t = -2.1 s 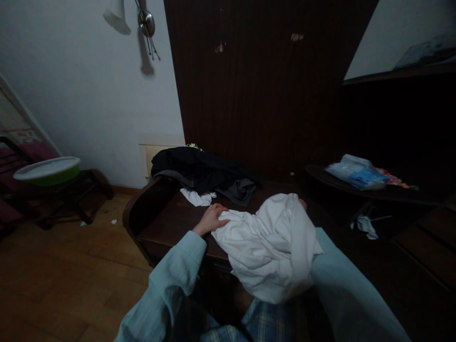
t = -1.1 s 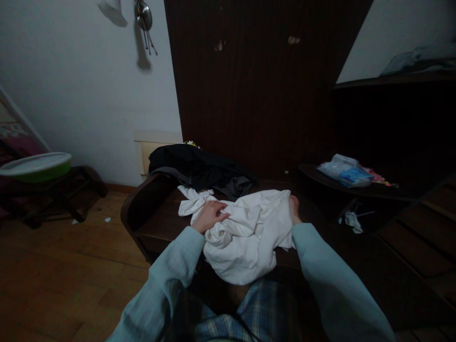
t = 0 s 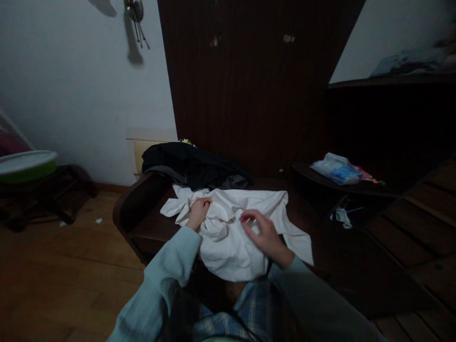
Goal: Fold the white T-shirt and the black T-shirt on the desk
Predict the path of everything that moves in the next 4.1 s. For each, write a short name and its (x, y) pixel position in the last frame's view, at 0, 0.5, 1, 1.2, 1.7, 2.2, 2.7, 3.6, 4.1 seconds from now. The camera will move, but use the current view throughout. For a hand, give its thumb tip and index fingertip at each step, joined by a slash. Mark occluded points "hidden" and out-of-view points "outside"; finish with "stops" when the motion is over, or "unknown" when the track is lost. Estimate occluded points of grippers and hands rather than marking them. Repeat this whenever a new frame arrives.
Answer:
white T-shirt: (241, 230) (248, 230) (242, 209) (241, 210) (246, 216) (244, 215) stops
left hand: (206, 205)/(212, 205) (206, 204)/(210, 204) (208, 210)/(211, 208) (208, 210)/(211, 208) (208, 210)/(211, 208) (205, 209)/(209, 209) (205, 210)/(207, 211) (219, 258)/(223, 226) (214, 213)/(216, 218)
right hand: (245, 228)/(242, 218) (261, 242)/(255, 246) (276, 218)/(272, 214) (280, 223)/(276, 219) (285, 244)/(281, 244) (296, 245)/(286, 241) (289, 234)/(283, 232) (289, 234)/(284, 237) (296, 218)/(295, 222)

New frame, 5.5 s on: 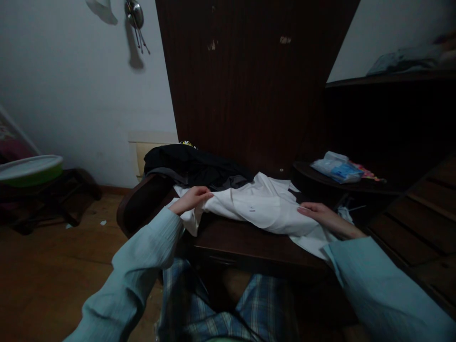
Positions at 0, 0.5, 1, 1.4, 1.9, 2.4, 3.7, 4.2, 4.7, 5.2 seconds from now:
white T-shirt: (253, 207) (252, 210) (245, 209) (244, 236) (253, 217) (246, 220) (238, 241) (244, 228) (246, 245) (235, 257)
left hand: (215, 198)/(210, 203) (209, 204)/(203, 208) (217, 203)/(217, 205) (216, 217)/(215, 223) (201, 191)/(202, 192) (224, 218)/(223, 219) (231, 182)/(233, 181) (204, 186)/(212, 181) (191, 176)/(195, 170) (210, 203)/(211, 196)
right hand: (297, 210)/(297, 217) (298, 211)/(300, 217) (279, 204)/(275, 205) (274, 224)/(273, 228) (307, 195)/(302, 196) (273, 211)/(275, 211) (244, 211)/(241, 211) (278, 210)/(267, 204) (315, 176)/(310, 175) (270, 207)/(267, 199)

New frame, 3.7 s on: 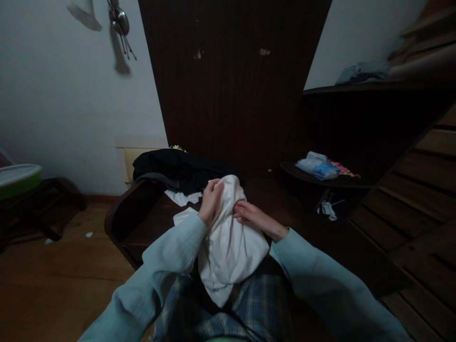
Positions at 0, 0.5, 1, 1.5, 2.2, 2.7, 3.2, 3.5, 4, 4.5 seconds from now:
white T-shirt: (229, 239) (235, 226) (237, 242) (229, 256) (230, 257) (235, 256) (233, 256) stops
left hand: (221, 183)/(223, 182) (195, 188)/(203, 183) (182, 179)/(186, 173) (203, 205)/(203, 198) (207, 220)/(206, 208) (214, 218)/(212, 206) (217, 216)/(213, 204) (218, 215)/(210, 204) (202, 209)/(201, 202) (172, 216)/(166, 213)
right hand: (233, 210)/(232, 211) (266, 207)/(256, 202) (298, 174)/(293, 173) (259, 205)/(257, 198) (285, 212)/(288, 213) (303, 196)/(307, 198) (239, 205)/(241, 194) (234, 209)/(235, 201) (235, 209)/(236, 200) unknown

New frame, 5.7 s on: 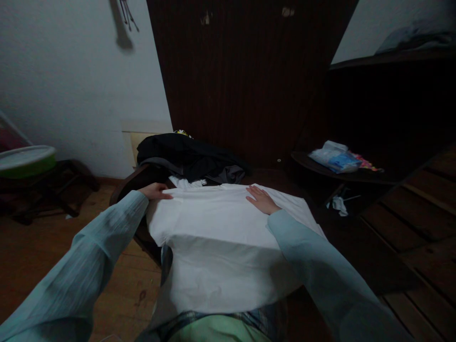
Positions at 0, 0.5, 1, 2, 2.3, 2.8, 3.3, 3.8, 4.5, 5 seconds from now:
left hand: (171, 199)/(167, 194) (162, 181)/(153, 184) (178, 182)/(175, 186) (204, 185)/(199, 188) (204, 194)/(201, 194) (191, 185)/(193, 186) (195, 187)/(194, 185) (196, 189)/(195, 186) (198, 189)/(196, 185) (190, 191)/(190, 187)
right hand: (247, 197)/(246, 189) (253, 198)/(251, 190) (253, 198)/(252, 190) (253, 199)/(250, 192) (243, 195)/(242, 194) (226, 211)/(232, 213) (228, 211)/(232, 214) (228, 210)/(231, 214) (230, 212)/(232, 211) (231, 212)/(230, 210)

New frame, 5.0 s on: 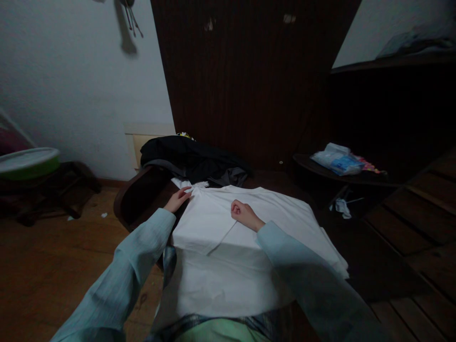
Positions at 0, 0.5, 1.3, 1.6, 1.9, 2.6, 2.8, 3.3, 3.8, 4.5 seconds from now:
left hand: (192, 194)/(192, 190) (192, 209)/(194, 207) (191, 209)/(193, 210) (191, 210)/(195, 212) (191, 213)/(194, 212) (194, 216)/(195, 207) (192, 211)/(195, 208) (191, 213)/(192, 209) (190, 214)/(194, 210) (183, 231)/(191, 223)
right hand: (234, 215)/(232, 213) (232, 213)/(231, 212) (228, 237)/(223, 226) (223, 250)/(217, 231) (222, 258)/(216, 236) (232, 240)/(225, 240) (233, 240)/(225, 240) (234, 238)/(226, 238) (230, 238)/(225, 234) (230, 238)/(224, 236)

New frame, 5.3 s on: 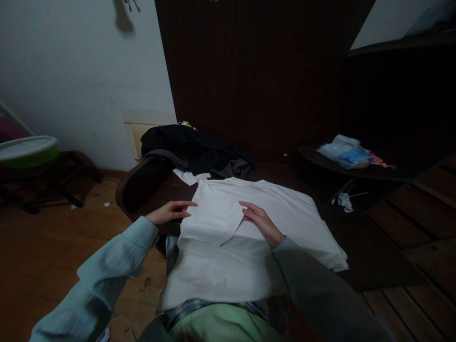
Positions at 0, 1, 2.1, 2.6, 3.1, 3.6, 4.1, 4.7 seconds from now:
white T-shirt: (241, 239) (236, 240) (231, 218) (234, 222) stops
right hand: (242, 210)/(238, 203) (268, 183)/(268, 179) (258, 157)/(257, 154) (281, 190)/(281, 181) (286, 227)/(285, 213) (329, 221)/(333, 218) (321, 228)/(320, 225) (288, 220)/(280, 212)

